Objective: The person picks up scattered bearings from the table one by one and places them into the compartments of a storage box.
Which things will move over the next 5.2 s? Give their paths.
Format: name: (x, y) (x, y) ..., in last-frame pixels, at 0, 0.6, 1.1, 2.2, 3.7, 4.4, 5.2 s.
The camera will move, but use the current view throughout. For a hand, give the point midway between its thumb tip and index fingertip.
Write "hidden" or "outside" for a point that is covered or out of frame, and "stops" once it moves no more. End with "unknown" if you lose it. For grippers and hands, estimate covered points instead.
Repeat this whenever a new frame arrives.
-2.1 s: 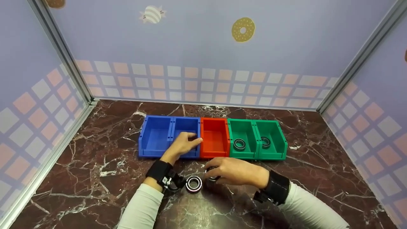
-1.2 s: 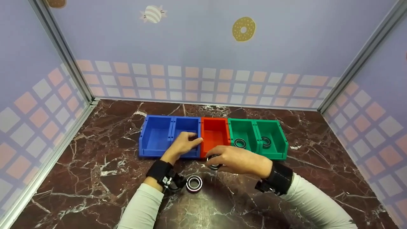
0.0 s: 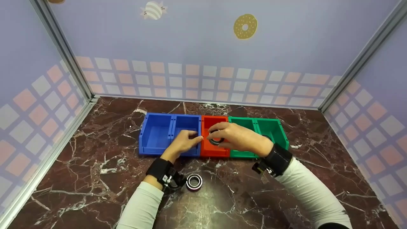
black and silver ball bearing: (216, 139) (217, 131) (218, 128) (215, 133) (213, 140) (212, 142) (211, 143)
right hand: (210, 141) (211, 133) (211, 129) (209, 135) (207, 140) stops

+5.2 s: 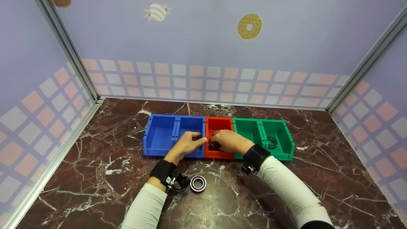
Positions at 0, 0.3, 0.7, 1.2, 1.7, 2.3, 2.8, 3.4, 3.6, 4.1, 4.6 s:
left hand: (202, 134) (202, 134) (202, 134) (201, 133) (202, 134) (201, 133) (202, 134) (202, 133) (201, 133) (201, 131) (199, 142)
right hand: (212, 143) (213, 143) (213, 144) (213, 142) (225, 139) (250, 135) (255, 137) stops

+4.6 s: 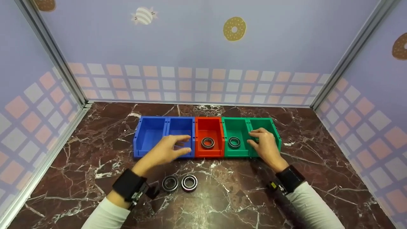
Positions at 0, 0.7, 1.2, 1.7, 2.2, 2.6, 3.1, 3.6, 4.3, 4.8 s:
left hand: (189, 141) (200, 175) (198, 184) (196, 185) (194, 186) (192, 184) stops

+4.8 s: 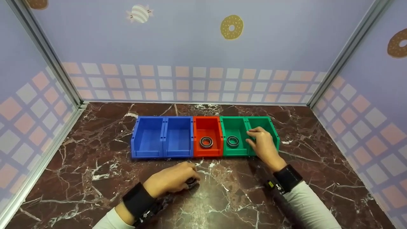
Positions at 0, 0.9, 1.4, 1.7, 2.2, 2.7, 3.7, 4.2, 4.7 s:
black and silver ball bearing: (191, 181) (192, 173) (193, 167) (193, 162) (192, 156) (191, 149) (189, 136) (187, 133) (184, 130)
left hand: (190, 182) (193, 175) (193, 168) (194, 164) (193, 157) (193, 150) (192, 136) (190, 133) (188, 131)

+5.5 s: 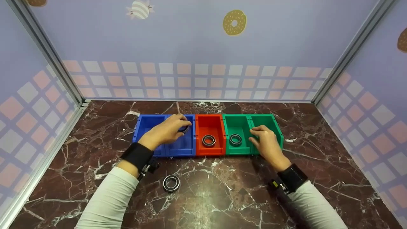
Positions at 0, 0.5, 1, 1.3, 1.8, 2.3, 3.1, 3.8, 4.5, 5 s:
black and silver ball bearing: (182, 128) (181, 128) (182, 130) (182, 131) (183, 133) (184, 136) (185, 138) stops
left hand: (186, 127) (185, 128) (185, 129) (185, 130) (186, 131) (186, 135) (184, 137) stops

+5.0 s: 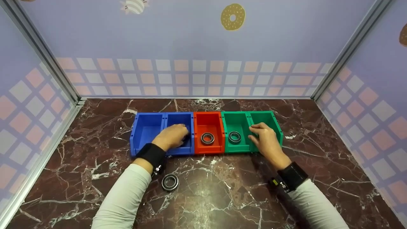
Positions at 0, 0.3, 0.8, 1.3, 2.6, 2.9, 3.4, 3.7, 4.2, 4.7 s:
left hand: (181, 137) (181, 137) (182, 136) (183, 136) (179, 180) (180, 184) (179, 186) (178, 186) (173, 185) (173, 185)

